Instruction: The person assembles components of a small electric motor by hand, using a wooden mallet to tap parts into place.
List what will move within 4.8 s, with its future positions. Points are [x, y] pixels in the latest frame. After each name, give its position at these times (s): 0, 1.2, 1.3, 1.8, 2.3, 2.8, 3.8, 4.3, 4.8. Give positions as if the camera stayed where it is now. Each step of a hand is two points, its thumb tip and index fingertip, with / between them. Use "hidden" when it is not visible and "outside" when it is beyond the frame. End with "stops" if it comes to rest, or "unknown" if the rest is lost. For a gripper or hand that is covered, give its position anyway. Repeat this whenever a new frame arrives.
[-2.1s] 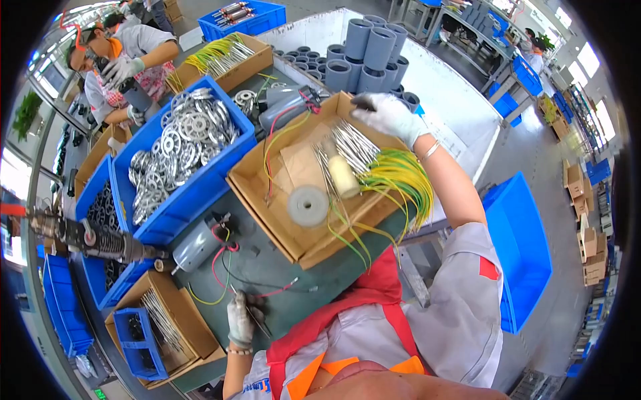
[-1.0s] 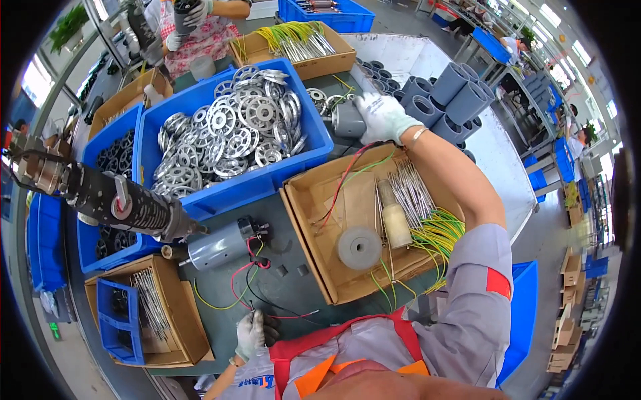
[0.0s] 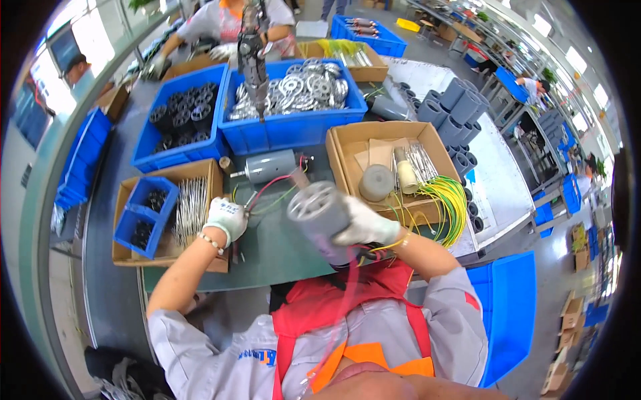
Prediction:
grey cylindrical motor with wires: [327, 224] [311, 210] [311, 210] [311, 210] [311, 210] [302, 223] [306, 232] [305, 229] [306, 240]
bottle-shaped wooden mallet: [406, 172] [406, 172] [406, 172] [401, 165] [328, 226] [325, 226] [356, 233] [366, 217] [279, 202]
long thin steel bolt: [241, 228] [258, 214] [262, 207] [275, 213] [264, 219] [256, 233] [293, 224] [289, 223] [277, 216]
left hand: [246, 215]/[239, 217] [253, 205]/[272, 206] [256, 200]/[276, 199] [276, 206]/[288, 212] [261, 205]/[272, 220] [251, 222]/[262, 218] [296, 219]/[302, 218] [291, 218]/[297, 216] [292, 217]/[292, 218]
right hand: [335, 246]/[316, 206] [357, 246]/[356, 235] [383, 210]/[384, 200] [398, 176]/[410, 161] [328, 249]/[339, 215] [321, 249]/[327, 216] [349, 243]/[347, 227] [358, 226]/[355, 208] [313, 227]/[280, 179]

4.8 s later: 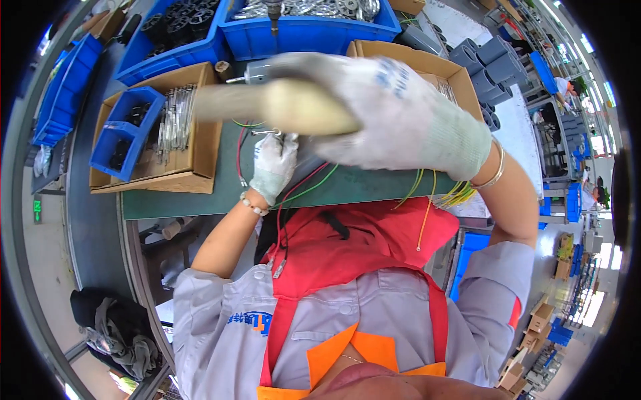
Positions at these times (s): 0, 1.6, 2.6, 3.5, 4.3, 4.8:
bottle-shaped wooden mallet: [280, 105] [144, 193] [187, 156] hidden [330, 116] [332, 110]
long thin steel bolt: [275, 132] hidden hidden hidden [263, 123] [254, 160]
small metal sleeve punch: [277, 132] hidden hidden hidden [273, 119] [254, 164]
left hand: [294, 135]/[293, 136] [274, 147]/[276, 141] [278, 139]/[280, 143] [291, 143]/[289, 137] [278, 116]/[285, 110] [259, 150]/[266, 141]
right hand: [325, 143]/[287, 72] [220, 185]/[197, 158] [238, 167]/[232, 145] [300, 149]/[287, 131] [327, 147]/[341, 125] [327, 139]/[332, 114]

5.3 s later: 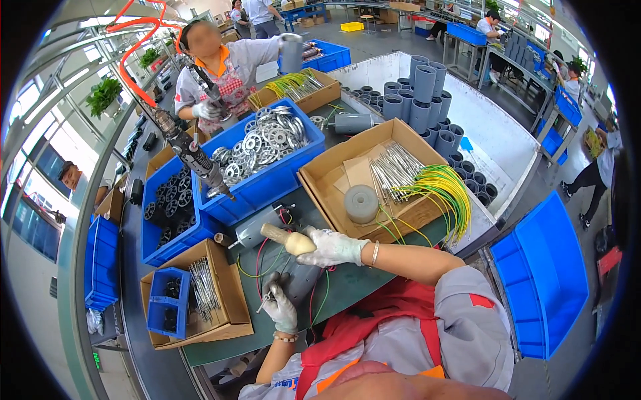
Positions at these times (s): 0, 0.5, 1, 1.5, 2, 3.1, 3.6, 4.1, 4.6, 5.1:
grey cylindrical motor with wires: [302, 278] [299, 275] [306, 277] [293, 274] [288, 277] stops
bottle-shaped wooden mallet: [291, 240] [292, 214] [283, 245] [306, 231] [317, 251] [320, 236] [339, 246] [343, 236] [196, 276] [190, 318]
long thin steel bolt: [272, 287] [275, 294] [272, 309] [249, 295] [236, 299] [287, 315] [264, 264] [267, 268] [275, 294] [271, 300]
small metal sleeve punch: [270, 295] hidden hidden hidden hidden hidden [255, 269] [258, 270] [269, 266] hidden
left hand: [272, 284]/[275, 274] [277, 286]/[276, 276] [281, 294]/[281, 282] [253, 287]/[259, 276] [241, 289]/[242, 284] [285, 322]/[294, 303] [263, 259]/[273, 254] [267, 263]/[280, 260] [291, 268]/[286, 261] [294, 281]/[292, 273]
right hand: [299, 262]/[306, 236] [302, 234]/[310, 211] [296, 263]/[300, 249] [311, 261]/[310, 233] [307, 270]/[311, 246] [320, 231]/[311, 231] [334, 253]/[330, 241] [344, 264]/[341, 225] [241, 280]/[188, 257] [243, 299]/[220, 299]

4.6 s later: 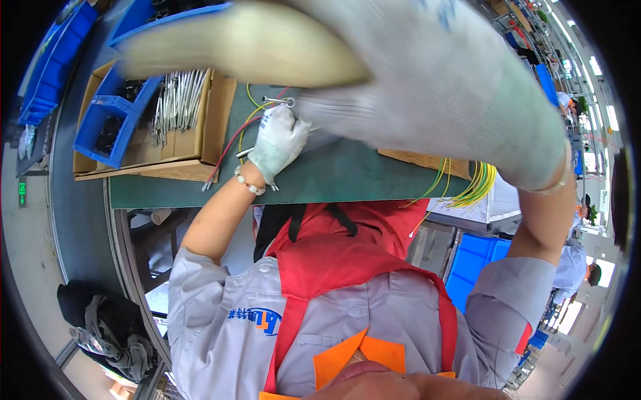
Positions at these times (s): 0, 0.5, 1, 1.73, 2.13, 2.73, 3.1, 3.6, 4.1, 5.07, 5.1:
bottle-shaped wooden mallet: [245, 45] [161, 132] [235, 98] [75, 144] [184, 29] [362, 67] [359, 112] [370, 125] [317, 108] [345, 152] [345, 152]
long thin steel bolt: [275, 141] [257, 145] [244, 148] hidden hidden [268, 100] [261, 177] [243, 144] [228, 116] [371, 163] [361, 178]
small metal sleeve punch: [289, 102] hidden hidden hidden hidden [221, 125] [235, 133] [251, 143] hidden hidden hidden
left hand: [319, 120]/[314, 108] [309, 137]/[310, 126] [285, 124]/[284, 112] [278, 120]/[286, 108] [296, 109]/[291, 105] [234, 111]/[251, 96] [238, 168]/[249, 159] [261, 140]/[261, 128] [230, 104]/[239, 100] [373, 201]/[375, 183] [374, 207]/[381, 191]
right hand: [333, 101]/outside [298, 135]/[247, 115] [294, 136]/[240, 101] [270, 163]/[238, 127] [289, 106]/[296, 57] [363, 89]/[352, 79] [364, 128]/[353, 118] [358, 141]/[361, 122] [323, 134]/[336, 106] [361, 203]/[345, 175] [369, 193]/[348, 172]

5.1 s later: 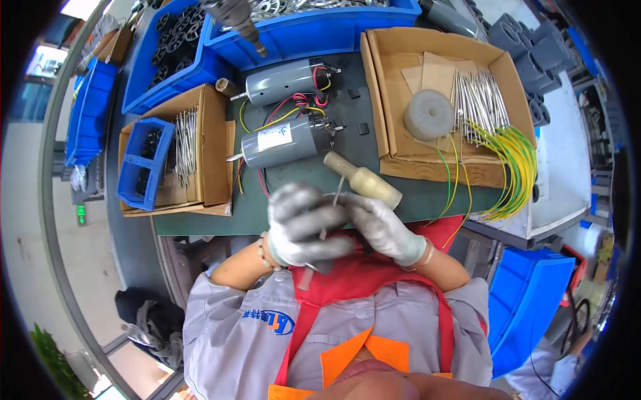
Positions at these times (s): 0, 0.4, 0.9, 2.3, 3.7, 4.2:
grey cylindrical motor with wires: [285, 141] [282, 142] [285, 140] [282, 141] [294, 133] [297, 132]
long thin steel bolt: [329, 215] [320, 155] [314, 147] [312, 151] [318, 121] [305, 120]
left hand: [337, 248]/[342, 232] [295, 165]/[283, 122] [303, 163]/[289, 116] [300, 165]/[285, 120] [292, 143]/[290, 133] [286, 139]/[276, 126]
right hand: [342, 229]/[326, 206] [336, 164]/[323, 142] [330, 162]/[311, 141] [333, 166]/[311, 145] [315, 138]/[314, 112] [307, 139]/[305, 115]

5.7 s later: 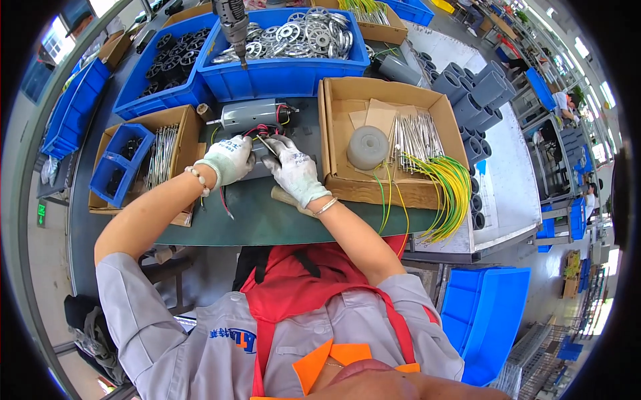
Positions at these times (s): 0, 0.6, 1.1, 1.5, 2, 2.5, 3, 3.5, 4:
grey cylindrical motor with wires: [258, 160] [257, 160] [258, 159] [246, 162] [246, 169] [251, 173] [252, 173] [250, 175] [246, 172]
long thin steel bolt: [268, 148] [272, 145] [274, 145] [279, 145] [270, 157] [265, 177] [264, 176] [257, 162] [263, 162]
white printed label sticker: hidden [243, 154] [216, 151] [188, 148] [242, 158] [247, 173] [248, 173] [247, 169] [242, 168]
left hand: [249, 157]/[242, 152] [247, 163]/[243, 148] [244, 147]/[243, 147] [175, 143]/[185, 138] [225, 138]/[225, 138] [238, 161]/[234, 160] [239, 162]/[235, 161] [235, 159]/[233, 157] [231, 157]/[232, 150]
right hand: [267, 162]/[268, 142] [270, 158]/[271, 140] [270, 157]/[270, 138] [275, 154]/[276, 137] [273, 167]/[268, 149] [285, 186]/[268, 170] [286, 189]/[269, 170] [271, 174]/[264, 156] [269, 173]/[266, 153]

